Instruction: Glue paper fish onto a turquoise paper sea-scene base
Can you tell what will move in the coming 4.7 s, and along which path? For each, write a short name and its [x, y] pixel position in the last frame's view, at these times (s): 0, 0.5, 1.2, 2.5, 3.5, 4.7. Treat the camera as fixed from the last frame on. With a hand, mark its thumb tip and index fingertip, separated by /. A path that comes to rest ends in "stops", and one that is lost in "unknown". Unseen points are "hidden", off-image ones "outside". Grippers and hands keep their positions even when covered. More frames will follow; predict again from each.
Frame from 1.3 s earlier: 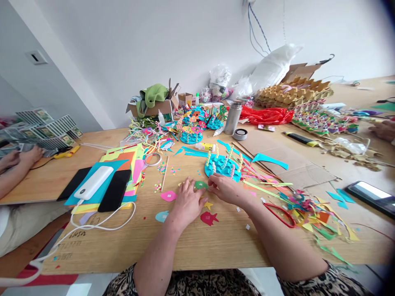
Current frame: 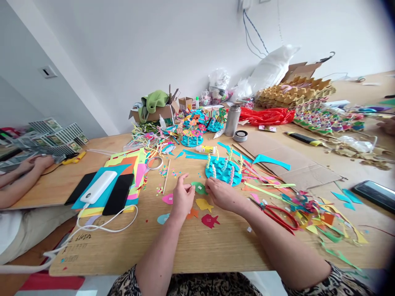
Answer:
left hand: [195, 186]/[190, 175] [190, 183]/[185, 177] [196, 185]/[188, 183] [198, 185]/[193, 183] [194, 185]/[195, 178] [188, 201]/[190, 193]
right hand: [208, 189]/[208, 192] [208, 184]/[208, 188] [203, 189]/[197, 190] [276, 185]/[270, 188] [271, 185]/[264, 183] [195, 184]/[190, 188]

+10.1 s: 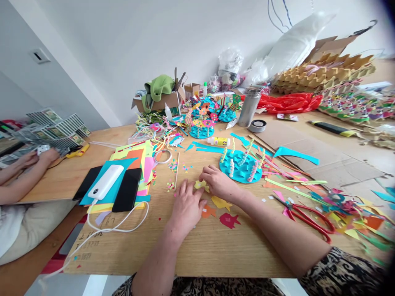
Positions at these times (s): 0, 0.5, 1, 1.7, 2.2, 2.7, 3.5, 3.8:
left hand: [204, 200]/[204, 188] [204, 201]/[204, 189] [205, 200]/[205, 189] [203, 195]/[204, 188] [200, 191]/[200, 188] [188, 185]/[193, 181] [211, 231]/[211, 215] [211, 231]/[211, 216]
right hand: [206, 181]/[199, 183] [201, 187]/[203, 187] [202, 179]/[202, 180] [329, 192]/[322, 197] [335, 190]/[322, 190] [235, 179]/[231, 182] [214, 206]/[214, 214] [214, 208]/[215, 216]

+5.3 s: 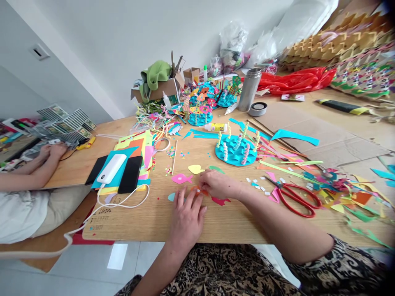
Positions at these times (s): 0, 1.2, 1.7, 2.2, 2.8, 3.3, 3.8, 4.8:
right hand: [204, 186]/[203, 191] [205, 186]/[203, 191] [203, 186]/[202, 191] [202, 181]/[198, 185] [202, 187]/[199, 192] [198, 189]/[202, 191] stops

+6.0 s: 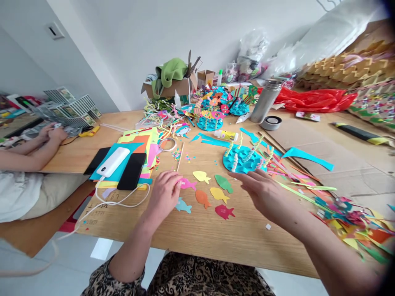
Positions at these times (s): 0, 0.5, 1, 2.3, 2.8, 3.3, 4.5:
left hand: [179, 181]/[185, 178] [183, 193]/[188, 189] [184, 193]/[190, 187] stops
right hand: [245, 183]/[229, 176] [190, 177]/[187, 181] stops

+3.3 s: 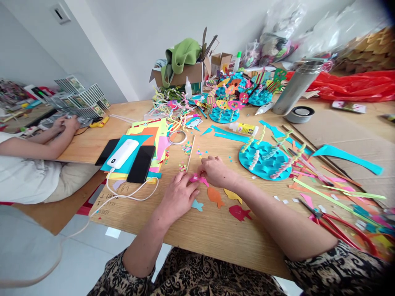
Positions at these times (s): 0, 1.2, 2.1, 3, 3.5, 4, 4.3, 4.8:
right hand: [203, 173]/[199, 178] [203, 174]/[199, 178] [203, 174]/[199, 177] [201, 173]/[197, 176] [202, 171]/[197, 174] [201, 168]/[193, 172] [198, 178]/[198, 179] [206, 173]/[207, 177]

